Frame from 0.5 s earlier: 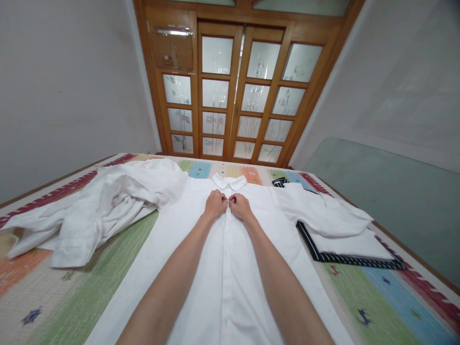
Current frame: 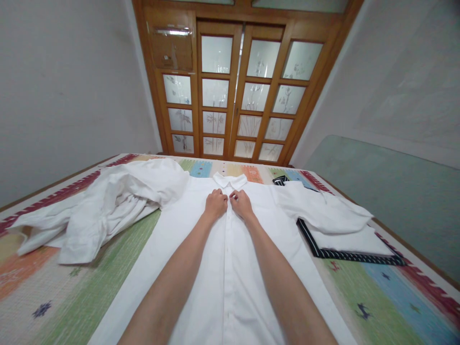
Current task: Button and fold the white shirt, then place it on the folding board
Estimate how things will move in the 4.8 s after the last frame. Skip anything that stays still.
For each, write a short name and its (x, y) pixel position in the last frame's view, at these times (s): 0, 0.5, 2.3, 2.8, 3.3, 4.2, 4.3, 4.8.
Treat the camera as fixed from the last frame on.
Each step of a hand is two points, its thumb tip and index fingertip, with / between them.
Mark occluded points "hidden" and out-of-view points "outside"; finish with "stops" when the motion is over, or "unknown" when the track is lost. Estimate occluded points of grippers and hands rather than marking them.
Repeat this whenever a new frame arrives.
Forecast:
left hand: (225, 199)/(228, 203) (225, 199)/(225, 197) (215, 201)/(210, 192) unknown
right hand: (233, 199)/(229, 198) (232, 200)/(231, 198) (228, 187)/(230, 188) (229, 189)/(227, 191) (229, 188)/(228, 180) (226, 193)/(232, 182) (225, 196)/(230, 187) (231, 235)/(237, 211)

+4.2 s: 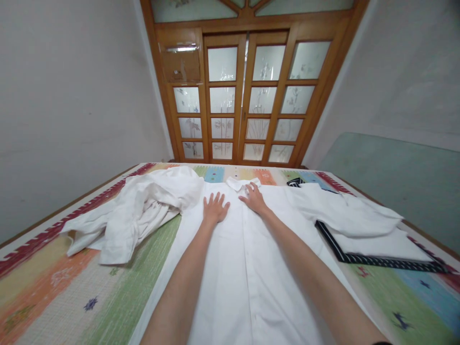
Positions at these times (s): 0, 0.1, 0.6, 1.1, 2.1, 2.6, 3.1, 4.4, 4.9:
white button-up shirt: (244, 244) (244, 244) (245, 245) (247, 249) (249, 255) (250, 256) (247, 251) (247, 251) (247, 248)
left hand: (228, 203)/(224, 195) (228, 203)/(223, 195) (227, 203)/(219, 195) (207, 212)/(206, 203) (202, 250)/(203, 229) (233, 247)/(233, 233) (241, 234)/(237, 218) (238, 234)/(235, 219) (245, 226)/(242, 214)
right hand: (240, 197)/(245, 186) (240, 200)/(244, 191) (249, 238)/(253, 214) (280, 263)/(272, 234) outside (250, 294)/(235, 269) (246, 237)/(251, 220) (255, 223)/(254, 212) (258, 228)/(255, 215)

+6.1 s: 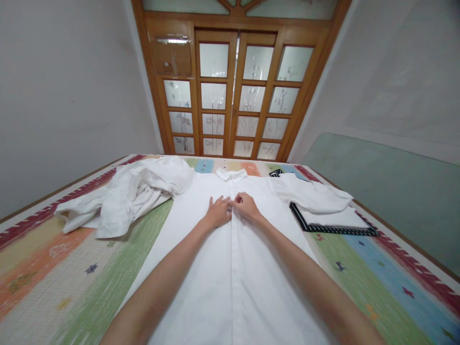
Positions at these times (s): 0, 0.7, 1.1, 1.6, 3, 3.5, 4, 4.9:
left hand: (231, 213)/(233, 204) (232, 208)/(234, 207) (231, 208)/(233, 208) (231, 207)/(232, 205) (231, 207)/(231, 210) (230, 206)/(230, 210) stops
right hand: (231, 200)/(235, 204) (237, 205)/(237, 207) (237, 206)/(235, 208) stops

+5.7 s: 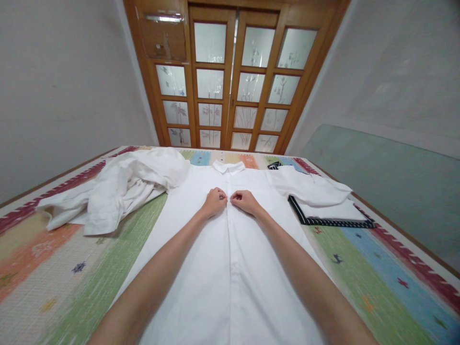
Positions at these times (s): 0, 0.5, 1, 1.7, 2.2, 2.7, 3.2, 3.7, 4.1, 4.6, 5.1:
left hand: (224, 200)/(227, 203) (227, 200)/(227, 203) (227, 199)/(228, 202) (226, 200)/(227, 200) (228, 200)/(222, 193) (228, 200)/(218, 192) (224, 200)/(222, 196) (220, 199)/(228, 197) (220, 202)/(228, 194) (224, 201)/(229, 193) (216, 224)/(224, 213)
right hand: (232, 202)/(230, 202) (231, 202)/(230, 202) (232, 202)/(230, 201) (232, 202)/(230, 201) (232, 201)/(230, 201) (231, 201)/(230, 202) (231, 201)/(230, 202) (229, 201)/(227, 202) (221, 220)/(219, 204) (224, 293)/(213, 253) (233, 343)/(218, 321)

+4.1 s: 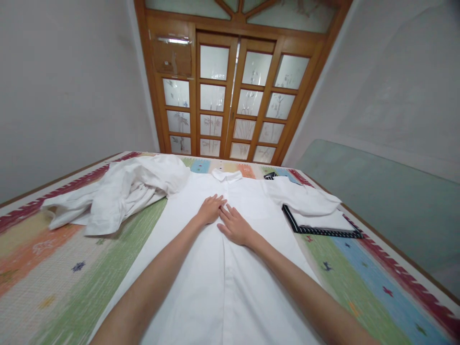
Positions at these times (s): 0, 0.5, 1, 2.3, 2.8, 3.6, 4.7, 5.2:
left hand: (217, 209)/(226, 201) (222, 207)/(226, 200) (213, 230)/(221, 219) (220, 231)/(225, 229) (223, 232)/(228, 234) (224, 232)/(227, 232) (226, 231)/(225, 236) (225, 232)/(225, 237)
right hand: (218, 226)/(216, 210) (218, 296)/(209, 257) (226, 341)/(212, 322) (224, 229)/(226, 232) (226, 229)/(230, 232) (232, 234)/(230, 233) stops

